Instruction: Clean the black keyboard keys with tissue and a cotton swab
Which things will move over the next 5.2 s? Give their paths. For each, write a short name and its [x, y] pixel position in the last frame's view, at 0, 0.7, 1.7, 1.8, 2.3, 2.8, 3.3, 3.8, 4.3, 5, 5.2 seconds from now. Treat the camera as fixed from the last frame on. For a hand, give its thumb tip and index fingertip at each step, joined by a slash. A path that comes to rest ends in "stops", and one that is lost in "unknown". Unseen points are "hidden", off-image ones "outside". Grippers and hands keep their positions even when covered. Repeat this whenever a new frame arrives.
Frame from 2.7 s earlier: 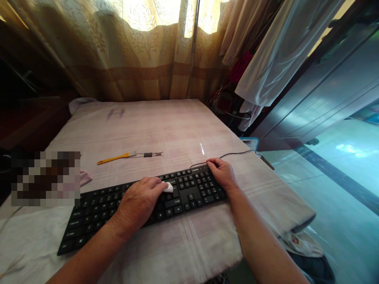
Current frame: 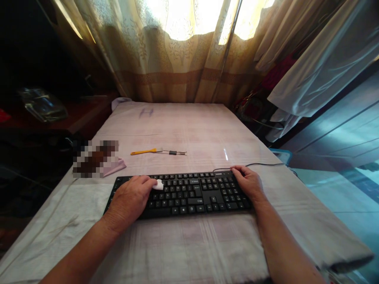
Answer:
folded white tissue: [158, 185] [153, 185] [103, 183] [102, 183] [113, 197] [109, 205] [120, 195] [126, 193] [126, 201] [132, 199] [128, 201]
left hand: [147, 187]/[154, 186] [141, 189]/[150, 186] [94, 190]/[105, 188] [93, 188]/[103, 184] [100, 206]/[112, 197] [94, 214]/[108, 207] [108, 206]/[119, 197] [113, 203]/[122, 195] [115, 207]/[125, 200] [120, 208]/[131, 200] [118, 207]/[129, 198]

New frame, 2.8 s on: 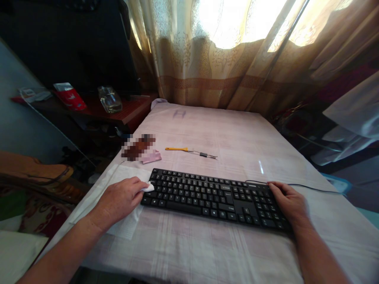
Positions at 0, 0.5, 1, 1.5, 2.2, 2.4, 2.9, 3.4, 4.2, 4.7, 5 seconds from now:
folded white tissue: [149, 187] [157, 181] [162, 180] [162, 187] [167, 186] [164, 187] [174, 178] [176, 179] [185, 175] [187, 185] [191, 176]
left hand: [139, 191]/[147, 188] [149, 187]/[155, 182] [152, 186]/[159, 181] [154, 189]/[161, 186] [157, 192]/[166, 187] [157, 190]/[165, 185] [168, 180]/[175, 176] [169, 182]/[176, 177] [178, 180]/[183, 177] [178, 188]/[185, 187] [183, 180]/[189, 179]

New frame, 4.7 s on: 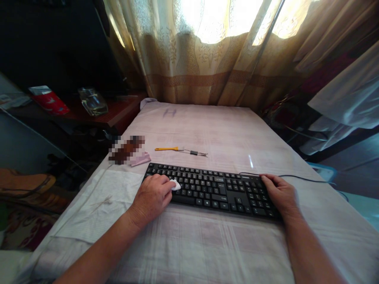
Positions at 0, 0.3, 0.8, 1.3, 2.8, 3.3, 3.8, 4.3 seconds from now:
folded white tissue: [176, 185] [180, 176] [180, 186] [186, 183] [197, 189] [204, 183] [223, 186] [211, 188]
left hand: [167, 189]/[174, 188] [172, 181]/[178, 179] [172, 189]/[178, 188] [179, 188]/[184, 186] [189, 192]/[194, 192] [196, 186]/[201, 186] [214, 189]/[219, 189] [204, 189]/[208, 190]

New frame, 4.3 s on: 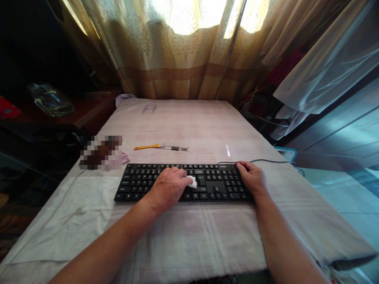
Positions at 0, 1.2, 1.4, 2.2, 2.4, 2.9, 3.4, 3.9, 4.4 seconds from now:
folded white tissue: [192, 182] [141, 181] [134, 182] [157, 183] [192, 188] [200, 193] [187, 183] [172, 184] [160, 182]
left hand: [185, 184]/[189, 185] [131, 184]/[141, 182] [123, 185]/[133, 182] [146, 187]/[156, 182] [182, 192]/[190, 189] [192, 195]/[198, 196] [177, 186]/[185, 182] [168, 189]/[167, 186] [157, 187]/[155, 183]
right hand: [238, 164]/[235, 165] [237, 165]/[235, 166] [237, 165]/[235, 165] [237, 164]/[235, 165] [237, 164]/[235, 165] [238, 164]/[234, 165] [237, 164]/[234, 165] [221, 172]/[217, 171] [207, 191]/[202, 185]

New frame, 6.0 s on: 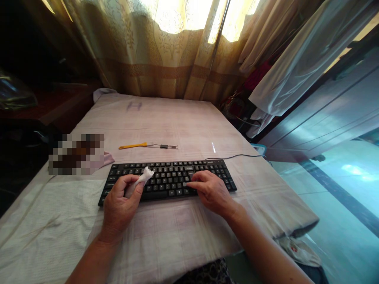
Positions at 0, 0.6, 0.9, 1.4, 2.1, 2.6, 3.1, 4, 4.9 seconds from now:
folded white tissue: [144, 177] [144, 177] [145, 178] [145, 178] [143, 177] [146, 179] [158, 184] [165, 189] [184, 186]
left hand: [141, 182]/[137, 181] [143, 182]/[138, 181] [143, 182]/[138, 181] [143, 183]/[137, 181] [141, 182]/[135, 181] [145, 184]/[140, 181] [158, 192]/[156, 187] [108, 185]/[113, 177] [141, 202]/[147, 196]
right hand: [199, 184]/[188, 185] [201, 182]/[194, 184] [196, 186]/[196, 185] [195, 186]/[193, 184] [196, 187]/[195, 186] [202, 175]/[197, 177] [160, 191]/[157, 183] [169, 189]/[164, 189] [187, 187]/[181, 185]

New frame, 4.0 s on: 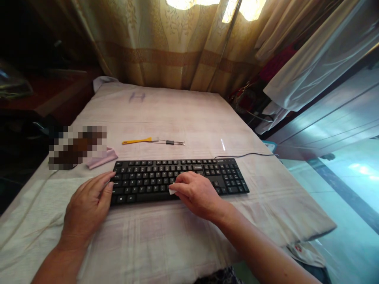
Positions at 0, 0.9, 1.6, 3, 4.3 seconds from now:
folded white tissue: [172, 189] [193, 187] [193, 186] [193, 187] [184, 193]
left hand: [112, 184]/[117, 175] [148, 203]/[153, 197] [160, 210]/[166, 201] [157, 203]/[165, 196] [110, 186]/[112, 179]
right hand: [177, 190]/[171, 190] [196, 189]/[190, 185] [197, 189]/[191, 184] [196, 190]/[191, 185] [191, 194]/[182, 195]

